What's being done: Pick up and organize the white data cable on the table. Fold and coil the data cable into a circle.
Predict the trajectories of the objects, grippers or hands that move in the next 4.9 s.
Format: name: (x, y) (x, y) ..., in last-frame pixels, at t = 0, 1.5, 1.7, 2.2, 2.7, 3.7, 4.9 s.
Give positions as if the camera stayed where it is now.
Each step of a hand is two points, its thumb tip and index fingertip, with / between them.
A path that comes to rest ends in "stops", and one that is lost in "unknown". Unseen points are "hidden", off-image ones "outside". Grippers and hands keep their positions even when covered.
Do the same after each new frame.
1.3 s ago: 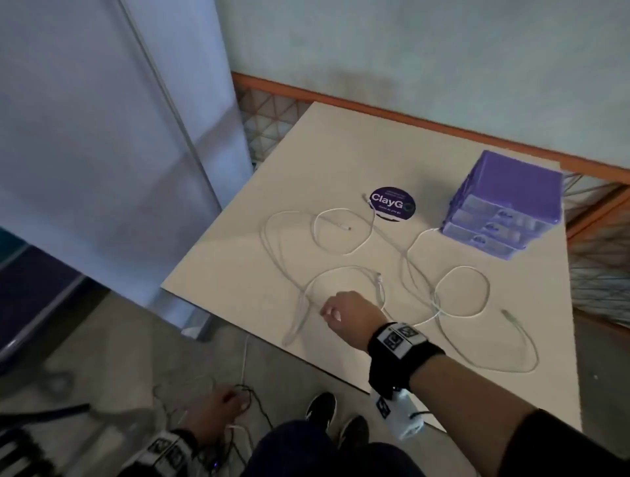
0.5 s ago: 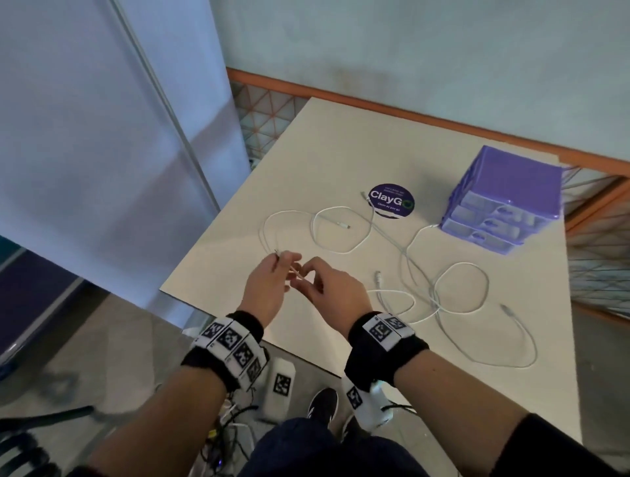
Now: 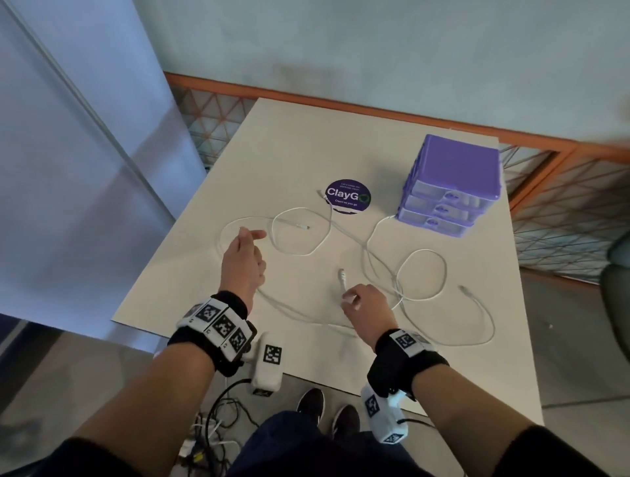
white data cables: (340, 275) (330, 278) (332, 281) (335, 274) (320, 249) (338, 189) (366, 136)
left hand: (244, 226)/(266, 235) (277, 221)/(291, 240) (277, 228)/(290, 245) (304, 222)/(325, 234) (305, 194)/(333, 199) (215, 74)/(225, 68) (356, 111)/(349, 140)
right hand: (346, 302)/(346, 300) (382, 295)/(382, 295) (415, 324)/(441, 316) (418, 297)/(401, 280) (340, 262)/(329, 272) (392, 208)/(418, 230) (388, 132)/(388, 163)

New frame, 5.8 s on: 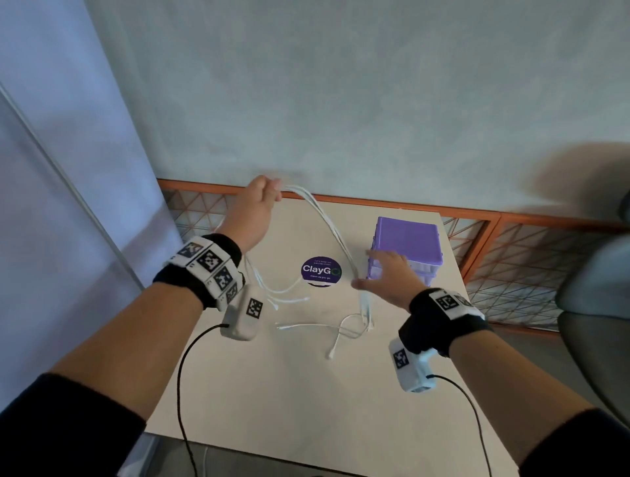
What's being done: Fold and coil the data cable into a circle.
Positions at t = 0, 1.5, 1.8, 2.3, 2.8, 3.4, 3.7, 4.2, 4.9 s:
white data cables: (315, 205) (357, 226) (361, 223) (357, 208) (362, 219) (355, 243) (362, 248) (355, 258) (325, 240)
left hand: (275, 178)/(276, 198) (333, 264)/(322, 290) (313, 270)/(307, 307) (295, 258)/(283, 289) (309, 276)/(293, 310) (294, 289)/(288, 312) (287, 293)/(279, 317) (286, 254)/(279, 273) (285, 221)/(283, 243)
right hand: (353, 282)/(366, 252) (394, 159)/(407, 182) (424, 127)/(436, 150) (429, 131)/(421, 130) (431, 115)/(432, 142) (432, 156)/(433, 181) (438, 164)/(436, 188) (448, 239)/(449, 248) (348, 265)/(371, 285)

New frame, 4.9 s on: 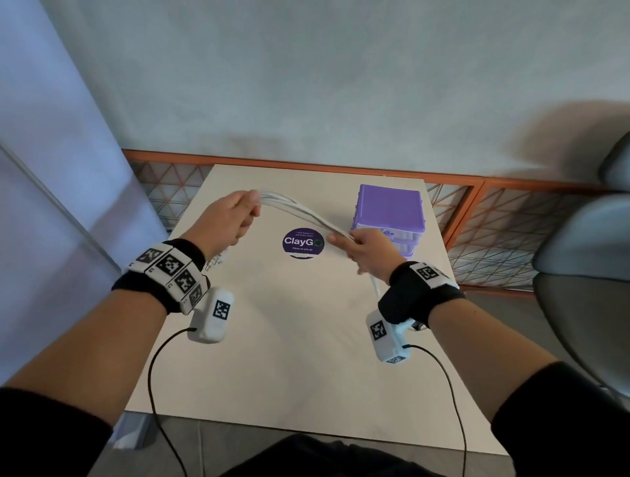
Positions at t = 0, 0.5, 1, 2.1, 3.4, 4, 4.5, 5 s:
white data cables: (300, 209) (327, 207) (335, 216) (322, 209) (330, 227) (324, 233) (320, 235) (316, 242)
left hand: (256, 189)/(255, 214) (322, 231)/(318, 248) (325, 261)/(318, 256) (285, 205)/(280, 233) (360, 265)/(346, 274) (313, 257)/(303, 279) (316, 237)/(311, 252) (312, 218)/(319, 239)
right hand: (327, 236)/(350, 255) (378, 158)/(373, 197) (377, 151)/(394, 194) (355, 220)/(341, 228) (380, 170)/(367, 215) (355, 203)/(359, 204) (328, 237)/(342, 240) (302, 254)/(303, 256)

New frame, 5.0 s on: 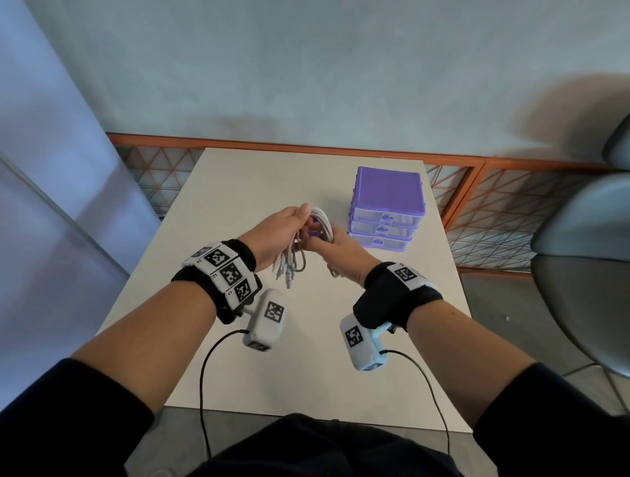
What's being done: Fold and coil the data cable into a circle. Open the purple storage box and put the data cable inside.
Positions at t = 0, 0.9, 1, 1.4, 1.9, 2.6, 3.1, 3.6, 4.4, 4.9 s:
white data cables: (313, 228) (335, 241) (340, 247) (365, 258) (402, 257) (400, 241) (402, 252) (384, 258) (360, 252) (354, 254)
clear drawer with purple handle: (383, 229) (383, 229) (383, 229) (383, 229) (383, 229) (384, 229) (382, 236) (370, 248) (370, 257) (370, 257)
left hand: (309, 204)/(316, 225) (360, 232)/(334, 237) (361, 235)/(336, 247) (369, 239)/(364, 259) (384, 224)/(374, 247) (359, 215)/(369, 205) (357, 217)/(367, 207) (345, 220)/(357, 212) (356, 274)/(361, 213) (348, 278)/(362, 211)
right hand: (298, 241)/(299, 243) (330, 270)/(333, 268) (340, 273)/(340, 266) (376, 264)/(376, 258) (391, 260)/(393, 276) (380, 230)/(378, 245) (378, 246)/(376, 256) (384, 269)/(388, 264) (356, 259)/(379, 240) (360, 252)/(372, 236)

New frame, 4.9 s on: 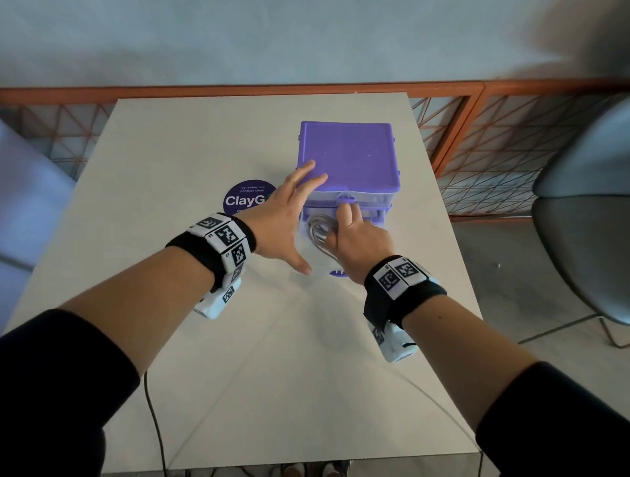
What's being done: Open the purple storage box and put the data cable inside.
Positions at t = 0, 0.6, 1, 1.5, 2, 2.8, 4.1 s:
white data cables: (321, 234) (328, 235) (331, 231) (331, 228) (337, 225) (330, 208) hidden
clear drawer with purple handle: (335, 249) (335, 249) (335, 249) (335, 249) (347, 233) (346, 209) (353, 207)
left hand: (313, 273)/(324, 173) (315, 271)/(326, 175) (317, 265)/(329, 175) (315, 263)/(328, 175) (324, 198)/(324, 174) (320, 184)/(331, 172) (325, 205)/(328, 174)
right hand: (329, 231)/(344, 207) (343, 232)/(343, 228) (343, 230)/(344, 230) (345, 218)/(351, 226) (335, 259)/(348, 221) (344, 214)/(349, 210) (373, 204)/(397, 184)

